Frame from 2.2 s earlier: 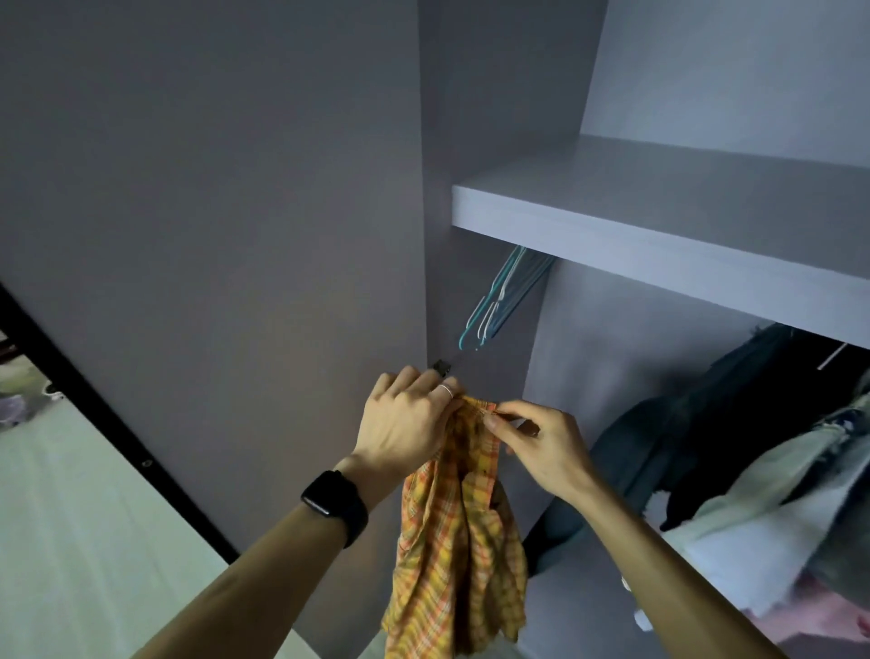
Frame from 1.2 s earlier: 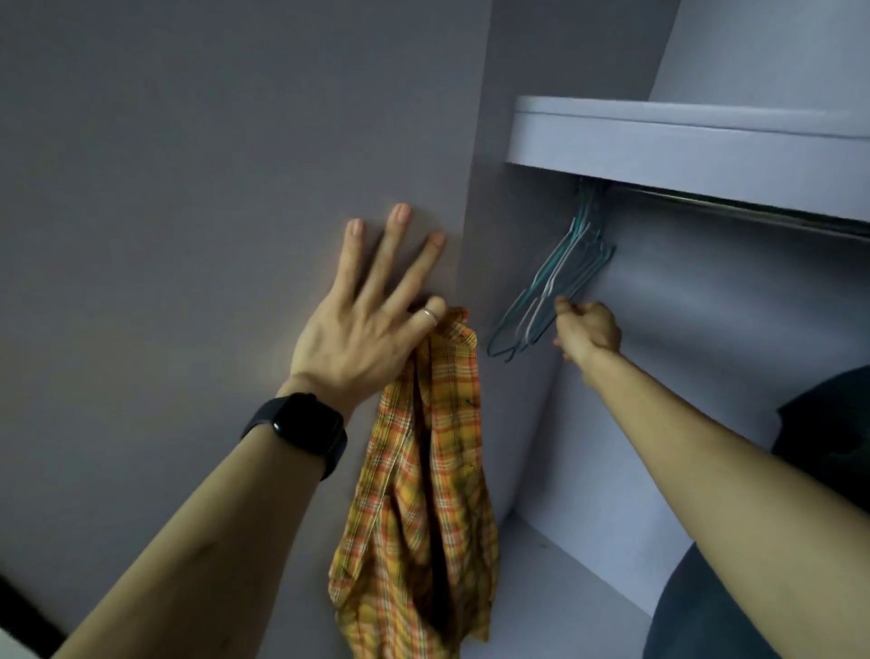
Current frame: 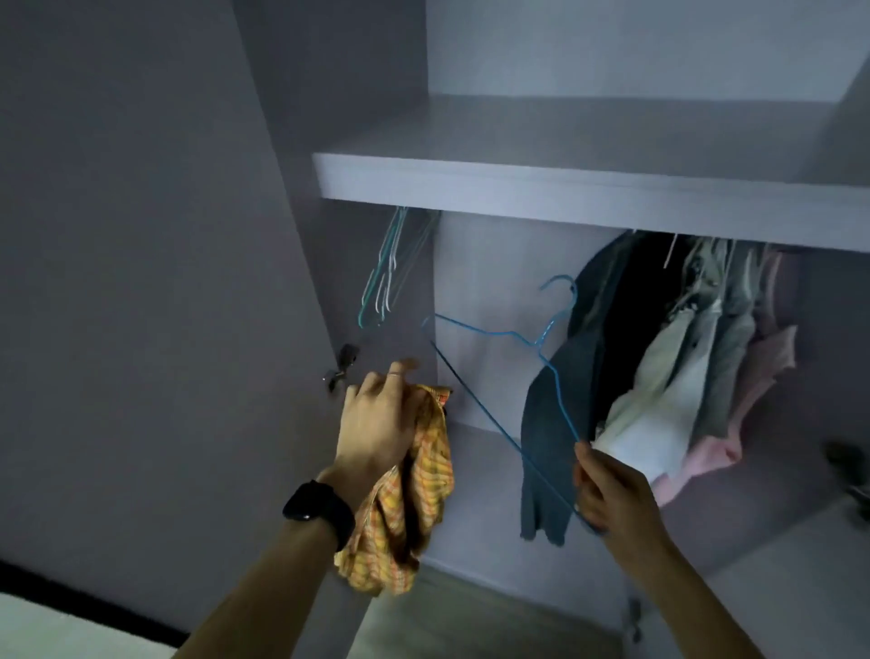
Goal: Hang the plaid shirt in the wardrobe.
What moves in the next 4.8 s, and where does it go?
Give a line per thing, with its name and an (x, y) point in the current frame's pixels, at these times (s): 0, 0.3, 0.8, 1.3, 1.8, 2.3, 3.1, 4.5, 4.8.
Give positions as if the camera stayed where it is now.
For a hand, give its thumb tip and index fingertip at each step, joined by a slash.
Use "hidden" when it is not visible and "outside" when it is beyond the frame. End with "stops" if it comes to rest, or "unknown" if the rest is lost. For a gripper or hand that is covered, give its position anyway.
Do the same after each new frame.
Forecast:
yellow plaid shirt: (405, 496) (461, 539) (556, 587) (588, 582) (531, 503) (517, 482) (502, 527) (494, 416) (452, 436)
blue wire hanger: (517, 380) (538, 437) (627, 452) (623, 460) (603, 376) (693, 440) (602, 515) (547, 292) (438, 332)
left hand: (412, 392)/(414, 362) (461, 431)/(452, 438) (537, 465)/(546, 434) (567, 437)/(550, 431) (479, 460)/(469, 456) (422, 389)/(418, 385) (525, 398)/(521, 404) (499, 268)/(507, 249) (395, 307)/(396, 295)
right hand: (574, 447)/(586, 491) (602, 509)/(584, 545) (633, 404)/(614, 420) (581, 440)/(579, 453) (594, 351)/(588, 366) (671, 386)/(672, 402) (597, 484)/(585, 511) (555, 414)/(565, 441) (573, 368)/(574, 371)

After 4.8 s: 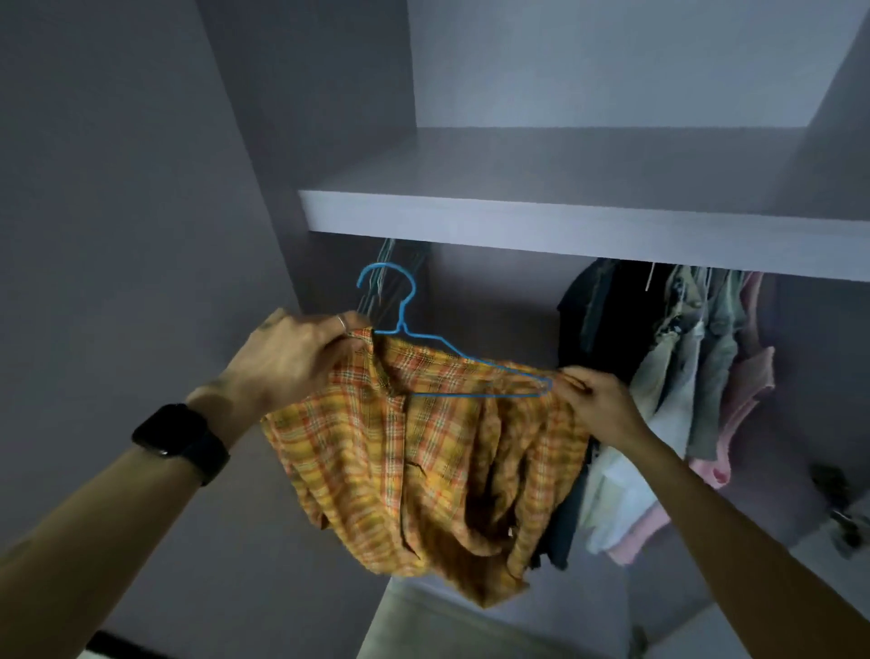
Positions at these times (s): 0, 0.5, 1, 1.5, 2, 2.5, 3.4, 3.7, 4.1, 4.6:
yellow plaid shirt: (428, 455) (446, 494) (439, 458) (421, 464) (431, 488) (438, 491) (479, 479) (485, 453) (508, 422) (513, 387)
blue wire hanger: (405, 356) (467, 384) (461, 332) (426, 355) (452, 354) (456, 367) (506, 347) (521, 333) (558, 302) (570, 258)
left hand: (365, 334)/(368, 322) (430, 382)/(432, 369) (426, 335)/(428, 320) (430, 338)/(418, 303) (470, 333)/(469, 313) (471, 318)/(464, 316) (442, 259)/(437, 197) (460, 246)/(449, 195) (464, 245)/(450, 199) (468, 244)/(452, 199)
right hand: (549, 384)/(552, 388) (506, 331)/(506, 334) (514, 349)/(518, 306) (464, 343)/(471, 335) (466, 323)/(478, 350) (498, 377)/(493, 349) (511, 378)/(515, 387) (518, 360)/(518, 367) (552, 328)/(547, 333) (560, 281)/(565, 284)

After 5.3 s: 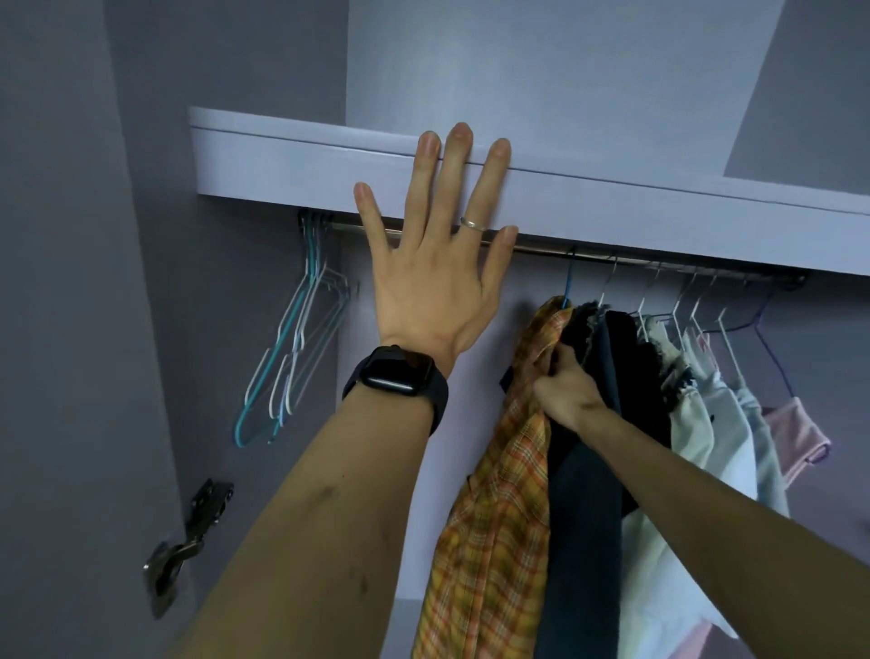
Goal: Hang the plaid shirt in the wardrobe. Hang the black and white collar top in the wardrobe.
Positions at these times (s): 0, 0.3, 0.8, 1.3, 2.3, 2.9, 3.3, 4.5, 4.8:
yellow plaid shirt: (500, 503) (523, 497) (623, 479) stops
left hand: (499, 224)/(487, 148) (500, 233)/(485, 156) (577, 422)/(549, 318) outside unknown
right hand: (526, 366)/(546, 346) (533, 381)/(553, 349) (769, 580)/(735, 560) outside unknown

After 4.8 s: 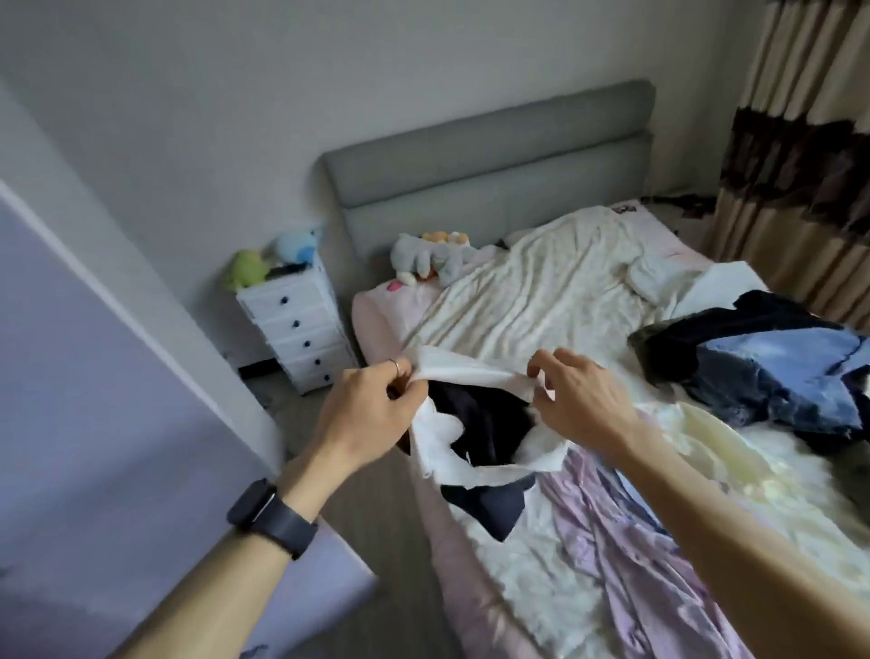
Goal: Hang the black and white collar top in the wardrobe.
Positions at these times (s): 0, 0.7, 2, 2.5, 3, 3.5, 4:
black top with white collar: (483, 438) outside outside outside outside hidden hidden
left hand: (419, 379)/(390, 406) outside unknown
right hand: (537, 386)/(533, 370) (129, 631)/(160, 619) outside outside outside unknown

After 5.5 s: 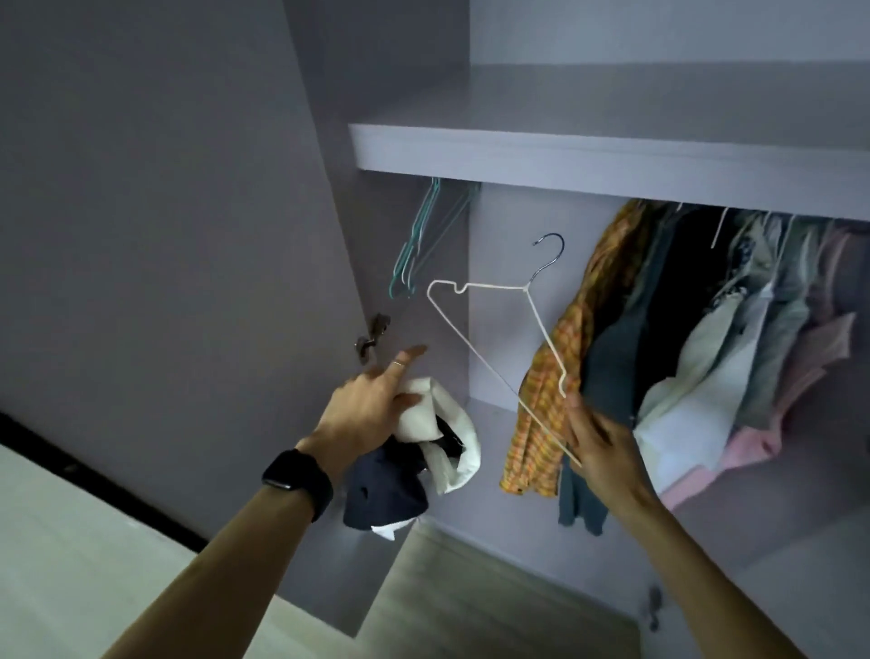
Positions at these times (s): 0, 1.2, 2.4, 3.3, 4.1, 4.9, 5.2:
black top with white collar: (405, 462) (491, 468) (477, 383) (504, 356) (520, 402) (448, 450) (443, 468)
white wire hanger: (514, 340) (577, 373) (565, 279) (588, 303) (531, 302) (482, 343) (439, 350)
left hand: (419, 391)/(422, 343) (484, 387)/(507, 322) (495, 239)/(504, 229) (404, 207)/(410, 201) (430, 336)/(433, 311) (448, 341)/(452, 358) (415, 350)/(419, 357)
right hand: (566, 396)/(585, 448) (640, 319)/(623, 360) (570, 305)/(559, 321) (653, 279)/(618, 314) (517, 248)/(548, 293) (526, 316)/(520, 333) (490, 356)/(483, 373)

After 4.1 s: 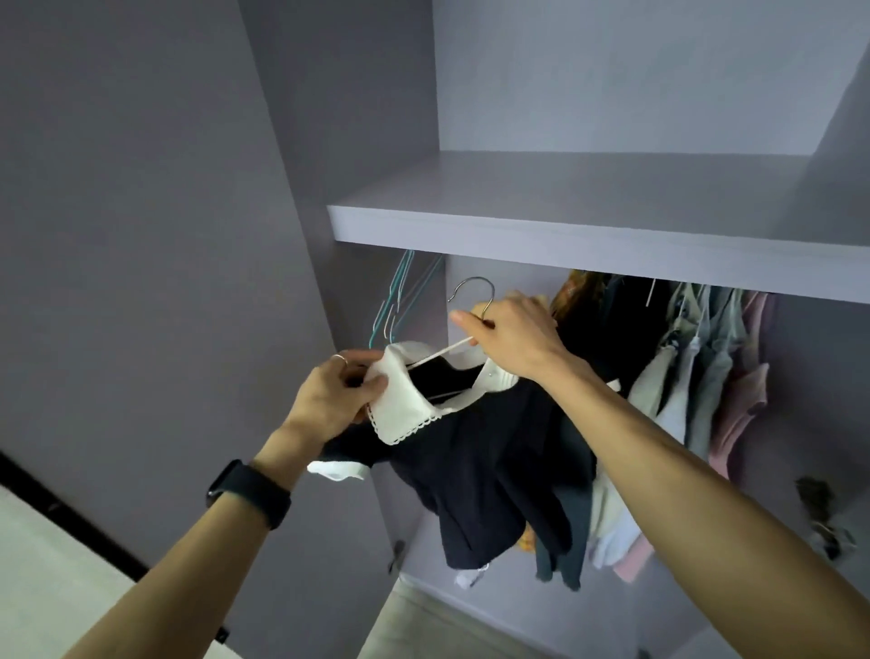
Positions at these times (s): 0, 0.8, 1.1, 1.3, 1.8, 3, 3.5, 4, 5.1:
black top with white collar: (462, 442) (401, 488) (396, 506) (396, 499) (366, 437) (433, 483) (450, 478) (426, 478) (450, 484)
white wire hanger: (462, 353) (423, 389) (390, 395) (386, 391) (386, 358) (432, 384) (445, 397) (428, 387) (461, 396)
left hand: (384, 384)/(386, 362) (398, 388)/(401, 403) (371, 396)/(375, 403) (392, 386)/(381, 411) (383, 339)/(386, 356) (433, 366)/(434, 373) (439, 382)/(446, 390) (425, 368)/(431, 375) (416, 370)/(390, 399)
right hand: (455, 307)/(483, 344) (470, 365)/(472, 379) (439, 400)/(435, 417) (450, 372)/(452, 384) (442, 361)/(442, 335) (520, 399)/(512, 377) (533, 376)/(525, 373) (514, 415)/(525, 415) (457, 378)/(474, 395)

